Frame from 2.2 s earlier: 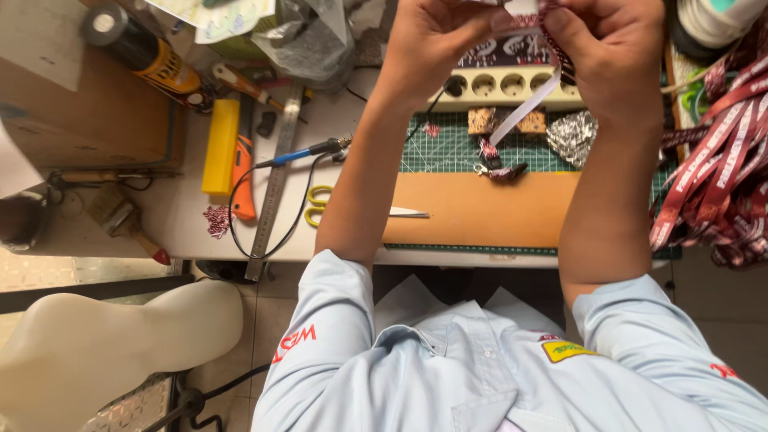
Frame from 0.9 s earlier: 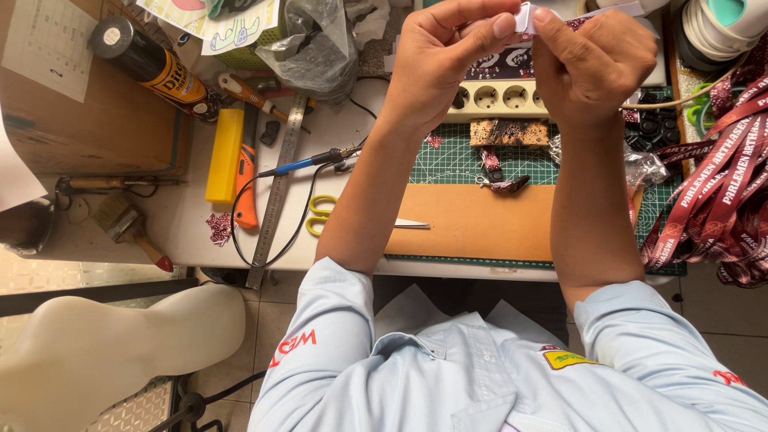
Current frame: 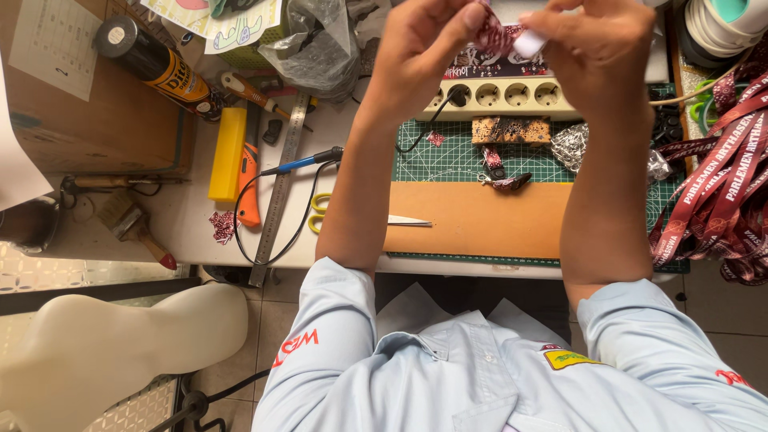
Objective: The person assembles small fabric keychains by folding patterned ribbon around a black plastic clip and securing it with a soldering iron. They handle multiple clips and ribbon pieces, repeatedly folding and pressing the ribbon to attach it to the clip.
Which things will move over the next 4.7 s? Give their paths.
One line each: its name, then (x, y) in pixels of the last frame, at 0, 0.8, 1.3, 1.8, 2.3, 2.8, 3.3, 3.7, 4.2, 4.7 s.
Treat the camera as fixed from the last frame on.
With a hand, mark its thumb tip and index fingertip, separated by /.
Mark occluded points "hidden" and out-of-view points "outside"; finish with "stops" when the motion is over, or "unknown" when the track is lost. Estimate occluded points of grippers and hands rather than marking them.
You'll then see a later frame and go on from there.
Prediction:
maroon patterned ribbon strip: (498, 35) (495, 73) (502, 28) (494, 22) (485, 9) (474, 24) (526, 47) (480, 51) (481, 52) (474, 103)
black plastic clip: hidden hidden hidden hidden hidden hidden (541, 35) (528, 17) (537, 7) (513, 79)
left hand: (478, 17)/(492, 11) (500, 50)/(507, 47) (482, 9)/outside (474, 7)/(485, 1) (481, 1)/outside outside (511, 42)/(520, 43) (485, 16)/outside (487, 17)/(502, 2) (486, 75)/(494, 66)
right hand: (537, 28)/(520, 22) (497, 51)/(520, 51) (510, 55)/(508, 11) (491, 41)/(490, 32) (483, 34)/(481, 37) (461, 58)/(464, 55) outside/(544, 18) (547, 26)/outside (547, 21)/(564, 6) (525, 74)/(529, 57)

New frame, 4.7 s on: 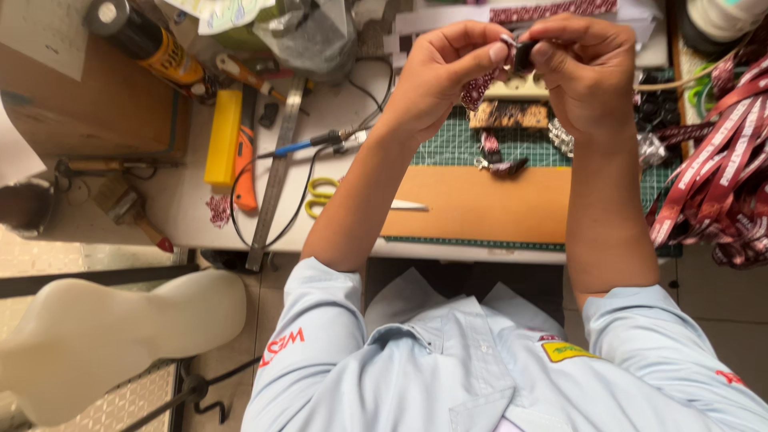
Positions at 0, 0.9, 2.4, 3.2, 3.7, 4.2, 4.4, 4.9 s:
maroon patterned ribbon strip: (482, 82) (477, 127) (467, 115) (466, 117) (470, 114) (465, 116) stops
black plastic clip: (524, 55) (504, 97) (499, 92) (498, 93) (503, 94) (495, 95) stops
left hand: (495, 50)/(504, 41) (488, 108)/(490, 98) (475, 95)/(476, 86) (481, 97)/(482, 87) (483, 90)/(484, 72) (483, 93)/(481, 79) (484, 97)/(484, 87) (478, 98)/(483, 82)
right hand: (537, 50)/(542, 31) (512, 83)/(514, 77) (510, 90)/(513, 77) (510, 88)/(512, 77) (514, 89)/(513, 77) (508, 90)/(511, 78) stops

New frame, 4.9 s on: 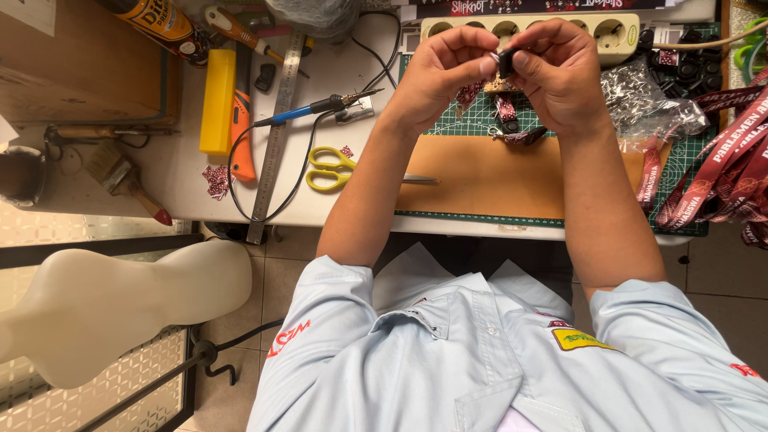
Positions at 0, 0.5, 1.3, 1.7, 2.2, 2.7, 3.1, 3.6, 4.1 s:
maroon patterned ribbon strip: (472, 90) (478, 87) (507, 65) (505, 52) (497, 38) (496, 47) (492, 44) (502, 32) (496, 32)
black plastic clip: (505, 62) (505, 62) (505, 67) (499, 55) (508, 36) (510, 40) (498, 47) (493, 43) (490, 38)
left hand: (486, 66)/(491, 47) (492, 67)/(493, 48) (491, 67)/(495, 28) (492, 60)/(500, 39) (492, 58)/(496, 44) (492, 55)/(488, 51) (486, 53)/(481, 45) (483, 47)/(483, 32) (480, 50)/(479, 43)
right hand: (519, 54)/(522, 42) (519, 53)/(521, 40) (519, 55)/(516, 48) (517, 54)/(511, 47) (504, 52)/(506, 54) (519, 41)/(528, 26) (503, 46)/(511, 39) (491, 54)/(502, 45) (489, 55)/(497, 51)

